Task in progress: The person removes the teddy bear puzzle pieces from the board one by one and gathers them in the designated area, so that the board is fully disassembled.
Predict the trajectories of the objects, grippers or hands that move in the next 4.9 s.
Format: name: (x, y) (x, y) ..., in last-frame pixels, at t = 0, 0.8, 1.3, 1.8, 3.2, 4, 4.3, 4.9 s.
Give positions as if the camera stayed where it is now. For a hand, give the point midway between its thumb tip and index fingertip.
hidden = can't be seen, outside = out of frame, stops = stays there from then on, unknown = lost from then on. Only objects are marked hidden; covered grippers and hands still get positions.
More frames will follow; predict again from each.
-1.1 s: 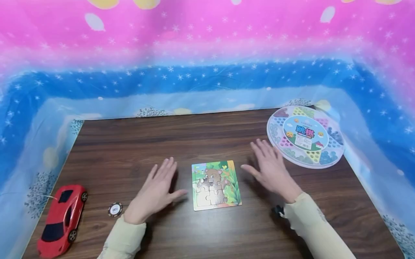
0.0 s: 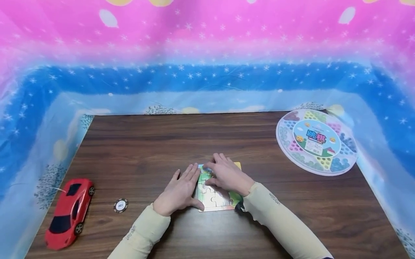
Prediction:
blue and green corner puzzle piece: (204, 173) (204, 173) (204, 173) (204, 172) (210, 170) (253, 169) stops
right hand: (200, 173) (200, 173) (200, 173) (200, 173) (206, 164) (248, 163) stops

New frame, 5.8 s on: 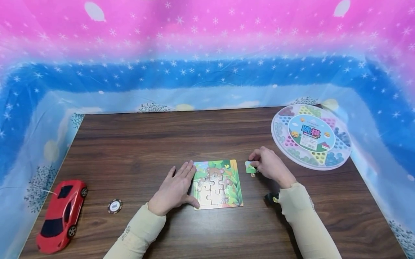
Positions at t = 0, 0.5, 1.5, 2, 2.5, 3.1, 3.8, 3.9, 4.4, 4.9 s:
square teddy bear puzzle board: (217, 184) (216, 178) (216, 171) (212, 170) stops
blue and green corner puzzle piece: (251, 167) hidden hidden (251, 168) (247, 158) (244, 158) (243, 156) (243, 156) (244, 156) hidden
right hand: (245, 160) (224, 164) (220, 165) (241, 153) (241, 157) (237, 156) (236, 152) (236, 152) (237, 153) (214, 155)

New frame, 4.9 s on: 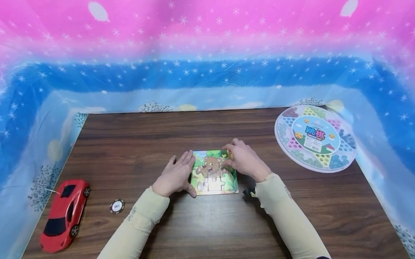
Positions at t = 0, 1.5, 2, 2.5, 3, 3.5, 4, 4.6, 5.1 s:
puzzle piece with bear's forehead: (213, 158) (212, 158) (214, 156) (213, 157) (213, 157) (213, 158) (213, 158) (217, 154) (258, 149)
right hand: (217, 156) (209, 159) (210, 158) (210, 156) (208, 157) (209, 158) (210, 157) (214, 151) (254, 144)

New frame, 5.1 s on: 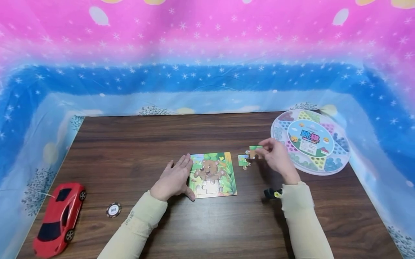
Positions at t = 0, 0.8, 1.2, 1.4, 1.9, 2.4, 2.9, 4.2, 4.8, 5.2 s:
puzzle piece with bear's forehead: (255, 152) (258, 158) (258, 158) (257, 158) (256, 159) (256, 159) (260, 159) stops
right hand: (251, 147) (255, 154) (255, 154) (255, 154) (256, 155) (255, 154) (222, 159) (215, 160) stops

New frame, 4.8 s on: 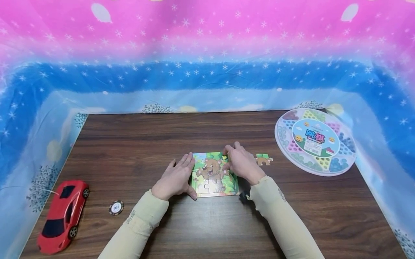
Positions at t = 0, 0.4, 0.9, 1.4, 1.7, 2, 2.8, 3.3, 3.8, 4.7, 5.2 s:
green puzzle piece with yellow butterfly: (224, 158) (225, 158) (224, 158) (225, 157) (226, 156) (226, 157) (278, 159) stops
right hand: (219, 159) (220, 159) (219, 159) (218, 159) (218, 158) (220, 157) (274, 153) (271, 154) (269, 157) (268, 157) (267, 152)

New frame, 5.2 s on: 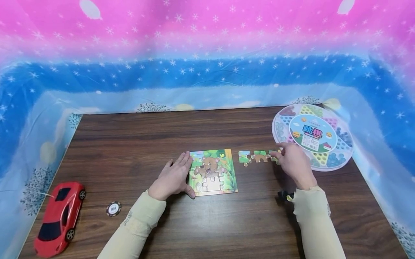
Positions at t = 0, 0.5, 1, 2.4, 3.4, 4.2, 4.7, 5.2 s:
puzzle piece with bear's paw: (199, 171) (199, 171) (199, 171) (200, 171) (199, 171) (206, 167) (241, 167) (247, 175)
right hand: (264, 149) (223, 159) (200, 165) (198, 170) (199, 169) (207, 163) (239, 160) (245, 169)

